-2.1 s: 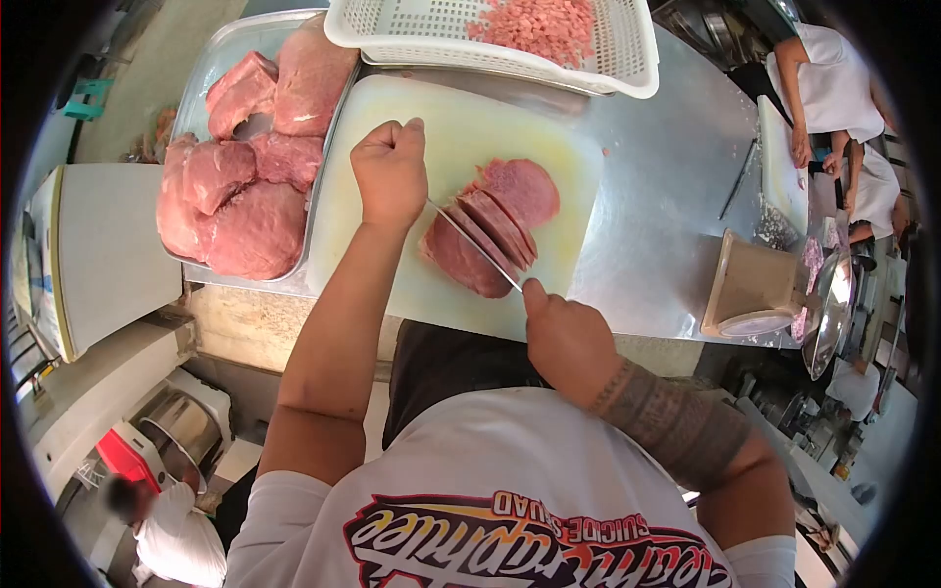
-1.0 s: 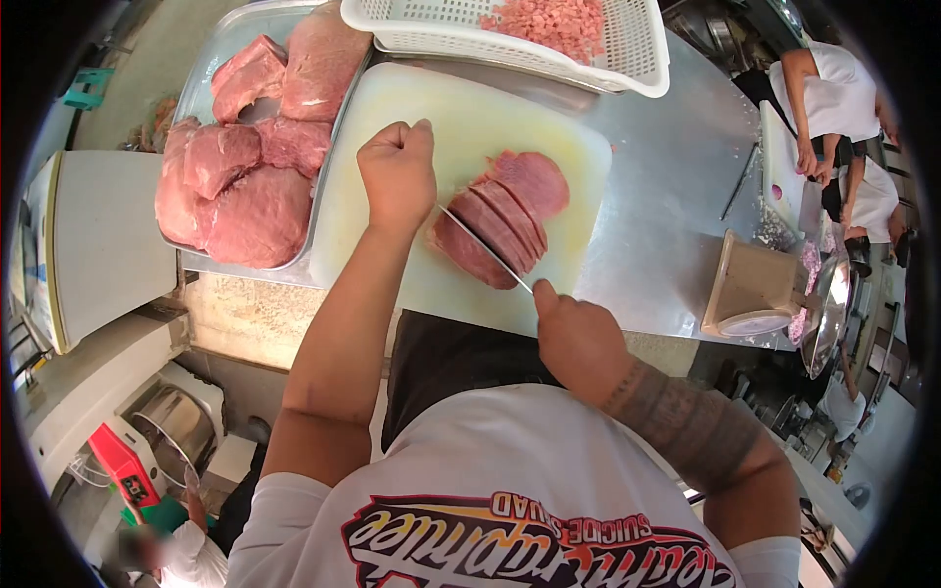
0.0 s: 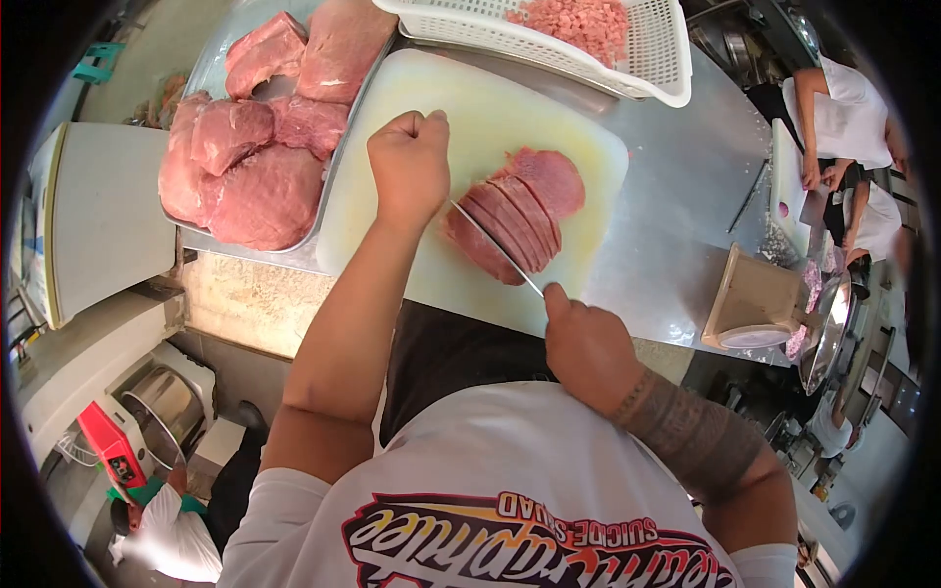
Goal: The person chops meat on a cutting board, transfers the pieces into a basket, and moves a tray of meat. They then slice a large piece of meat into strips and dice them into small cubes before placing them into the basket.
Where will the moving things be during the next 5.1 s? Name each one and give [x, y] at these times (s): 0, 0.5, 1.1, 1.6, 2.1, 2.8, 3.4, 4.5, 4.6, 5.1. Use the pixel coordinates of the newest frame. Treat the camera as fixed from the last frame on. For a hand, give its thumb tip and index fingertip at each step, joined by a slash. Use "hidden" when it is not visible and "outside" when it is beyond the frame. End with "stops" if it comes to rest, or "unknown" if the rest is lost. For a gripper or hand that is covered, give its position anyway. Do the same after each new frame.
steel cleaver: [500, 250] [518, 289] [496, 237] [475, 215] [488, 250] [481, 195] [526, 237] [644, 229] [638, 223] [630, 211]
sliced pork block: [512, 222] [512, 222] [512, 222] [512, 222] [512, 222] [512, 222] [512, 222] [520, 145] [512, 142] [554, 160]
pork end piece: hidden hidden hidden hidden hidden [445, 174] [454, 237] [476, 277] stops
left hand: [438, 115]/[426, 157] [435, 104]/[416, 155] [438, 84]/[421, 120] [433, 86]/[420, 122] [437, 83]/[419, 129] [408, 60]/[405, 76] [411, 261]/[432, 208] [452, 115]/[404, 93] [468, 108]/[427, 80] [540, 119]/[519, 46]
right hand: [560, 328]/[557, 313] [586, 374]/[581, 356] [556, 329]/[552, 311] [526, 293]/[523, 277] [557, 357]/[555, 339] [558, 314]/[559, 294] [577, 331]/[583, 318] [634, 302]/[638, 288] [628, 296]/[636, 283] [623, 293]/[632, 283]

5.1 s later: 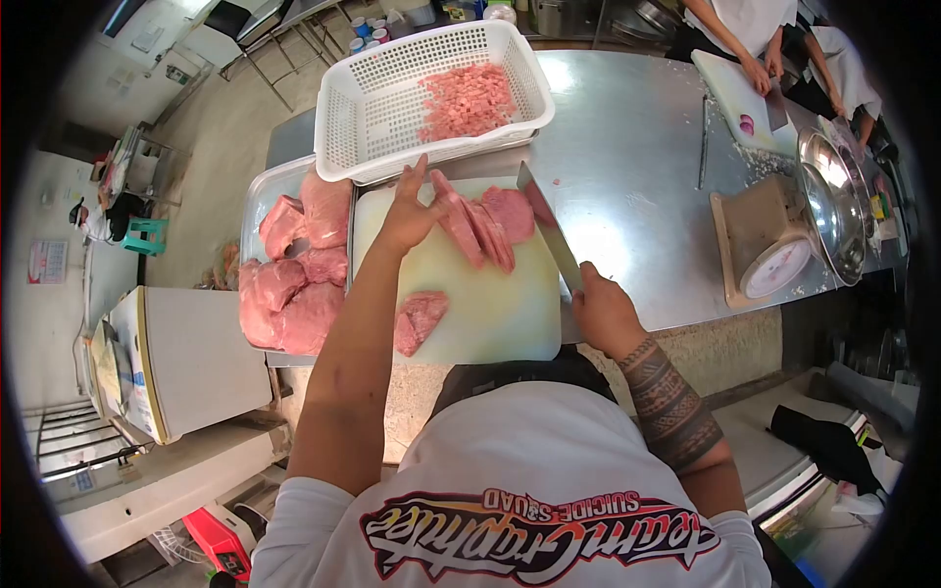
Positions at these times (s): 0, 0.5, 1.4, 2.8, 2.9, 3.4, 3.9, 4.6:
steel cleaver: [550, 228] [544, 228] [468, 279] [463, 270] [457, 265] [426, 277] [412, 281] [428, 287]
sliced pork block: [478, 223] [492, 234] stops
pork end piece: [419, 320] [419, 320] [423, 305] [426, 297] [426, 298] [425, 296] [428, 302] [406, 316]
left hand: [454, 201]/[421, 159] [470, 215]/[459, 198] [440, 304]/[398, 295] [432, 325]/[402, 291] [427, 323]/[401, 293] [384, 331]/[361, 312] [442, 317]/[416, 284] [414, 338]/[396, 314]
right hand: [580, 295]/[586, 283] [573, 296]/[580, 284] [522, 330]/[525, 317] [519, 335]/[522, 317] [514, 331]/[516, 311] [491, 331]/[488, 312] [475, 333]/[471, 318] [491, 346]/[494, 333]

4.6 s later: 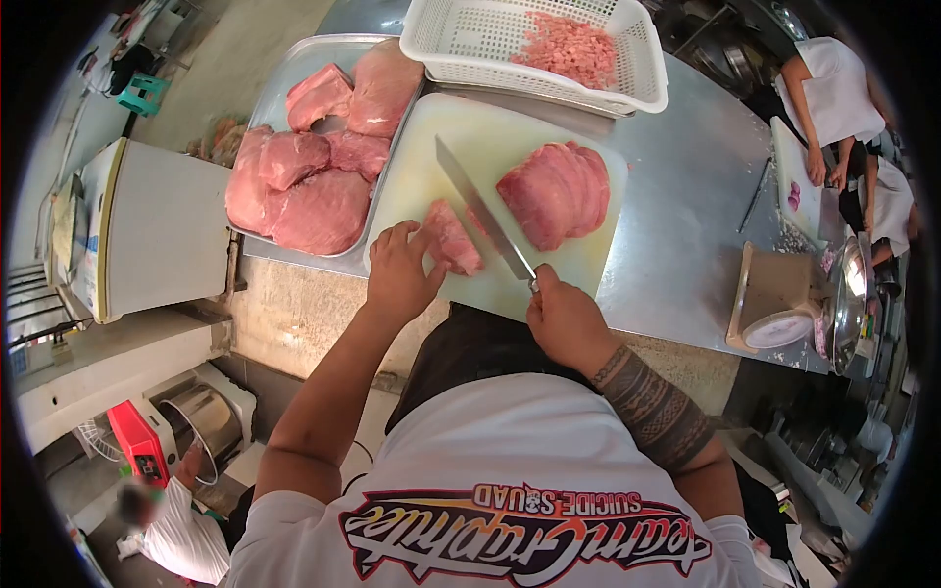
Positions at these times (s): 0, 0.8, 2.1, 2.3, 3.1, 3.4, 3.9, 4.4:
steel cleaver: [485, 216] [472, 206] [531, 189] [517, 176] [488, 167] [484, 164] [483, 178] [473, 176]
pork end piece: [451, 240] [459, 257] stops
small pork trimmings: [479, 225] [479, 225] [482, 214] [508, 205] [500, 206] [496, 214] stops
left hand: [441, 266]/[431, 233] [409, 253]/[396, 225] [465, 220]/[474, 203] [490, 221]/[501, 208] [485, 223]/[491, 217] [484, 224]/[487, 218] [484, 233]/[486, 224] [475, 260]/[476, 233]
right hand: [535, 303]/[541, 290] [527, 285]/[533, 271] [560, 274]/[570, 268] [551, 259]/[559, 246] [526, 244]/[532, 233] [514, 249]/[521, 233] [519, 264]/[525, 247] [509, 260]/[519, 247]

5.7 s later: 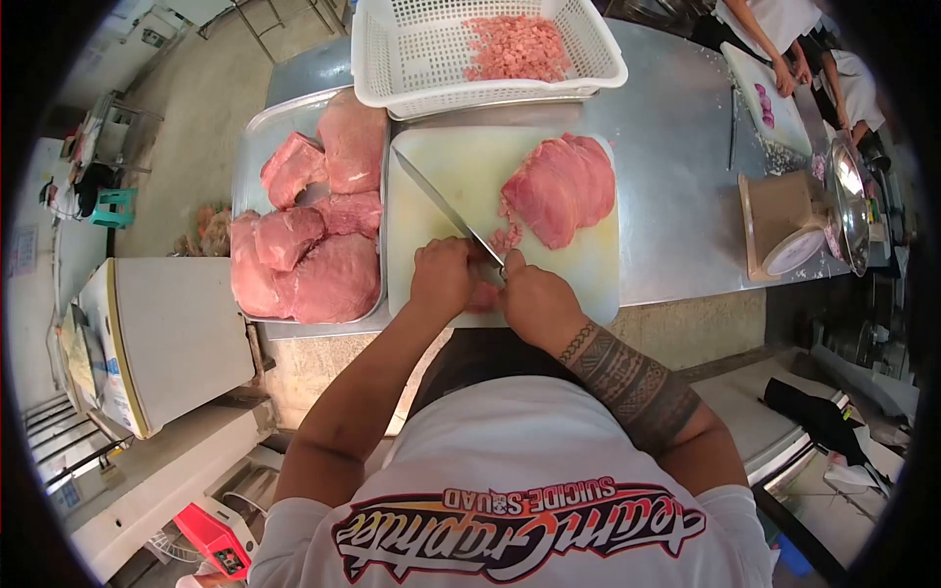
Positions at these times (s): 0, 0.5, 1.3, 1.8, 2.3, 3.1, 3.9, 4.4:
steel cleaver: [450, 213] [446, 219] [546, 216] [555, 221] [540, 222] [511, 232] [659, 228] [538, 233]
pork end piece: [481, 297] [481, 297] [481, 297] [481, 297] [481, 297] [481, 297] [481, 297] [448, 309]
small pork trimmings: [498, 243] [499, 244] [512, 227] [513, 232] [514, 234] hidden hidden hidden
left hand: [471, 263]/[474, 259] [462, 263]/[463, 261] [527, 244]/[475, 209] [522, 236]/[484, 212] [529, 232]/[486, 209] [509, 216]/[483, 190] [434, 270]/[448, 235] [426, 324]/[439, 291]
right hand: [507, 284]/[517, 267] [503, 303]/[512, 284] [601, 295]/[607, 284] [618, 288]/[619, 280] [605, 295]/[609, 282] [559, 317]/[547, 292] [674, 327]/[675, 316] [601, 304]/[604, 291]

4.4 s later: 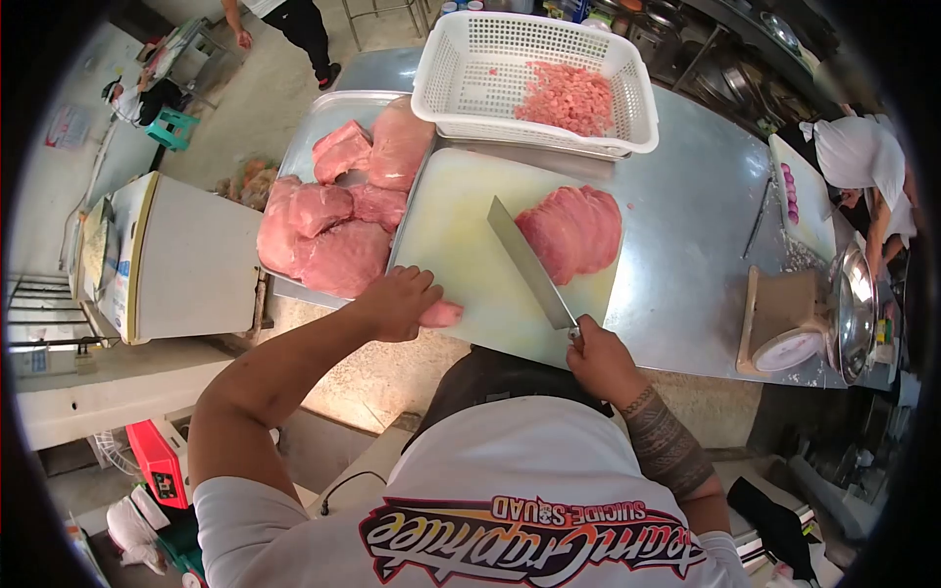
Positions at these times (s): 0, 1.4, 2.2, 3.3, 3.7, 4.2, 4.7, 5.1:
steel cleaver: [534, 269] [541, 272] [511, 257] [552, 285] [550, 291] [527, 270] [510, 239] [640, 261]
pork end piece: [434, 312] [523, 274] [519, 264] [534, 274] [527, 275] [522, 273] [521, 277] [526, 283]
left hand: [412, 321]/[433, 295] [512, 270]/[502, 256] [508, 273]/[499, 255] [510, 287]/[518, 257] [504, 284]/[511, 260] [504, 280]/[511, 261] [499, 283]/[507, 263] [502, 291]/[514, 282]
right hand: [574, 348]/[580, 338] [591, 364]/[597, 351] [561, 351]/[562, 330] [597, 370]/[604, 358] [600, 384]/[606, 373] [572, 361]/[577, 342] [550, 330]/[555, 316] [643, 363]/[652, 347]

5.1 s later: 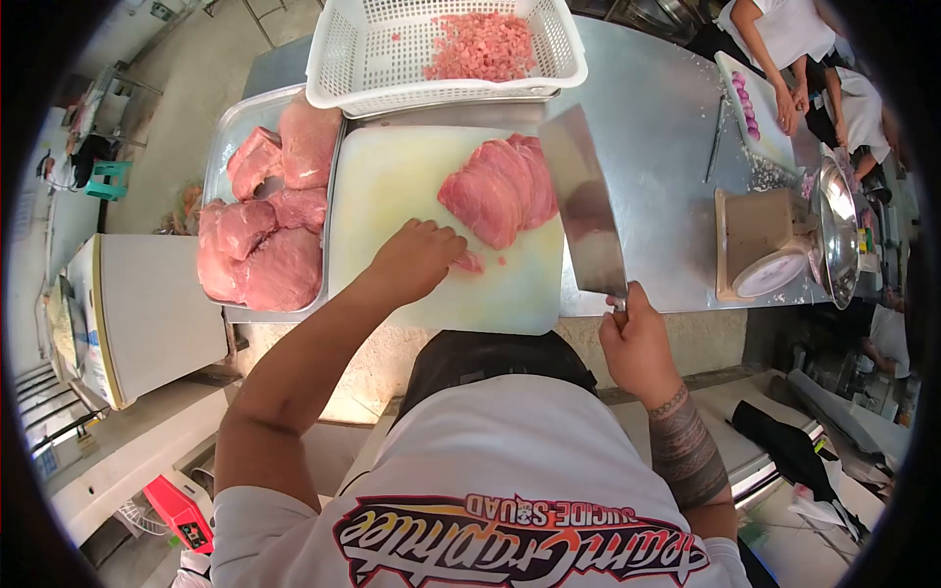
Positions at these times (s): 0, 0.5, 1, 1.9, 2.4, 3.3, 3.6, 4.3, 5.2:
steel cleaver: [585, 207] [620, 223] [619, 240] [591, 236] [597, 236] [580, 224] [543, 206] [554, 212] [567, 257]
sliced pork block: [500, 190] [500, 190] [509, 188] [516, 182] [516, 182] [494, 208] [492, 219] [491, 222] [509, 221]
pork end piece: [460, 257] [456, 212] [470, 220] [477, 270] [384, 192] stops
left hand: [441, 268]/[453, 255] [472, 225]/[437, 190] [445, 239]/[488, 184] [447, 281]/[463, 252] [403, 196]/[421, 126] [485, 232]/[489, 187] [487, 239]/[486, 193] [462, 263]/[479, 207] [525, 211]/[528, 201]
right hand: [608, 319]/[616, 300] [627, 319]/[630, 309] [619, 335]/[624, 323] [569, 327]/[584, 321] [576, 323]/[586, 317] [575, 314]/[586, 306] [578, 299]/[584, 288] [592, 297]/[600, 284] [600, 342]/[607, 329]

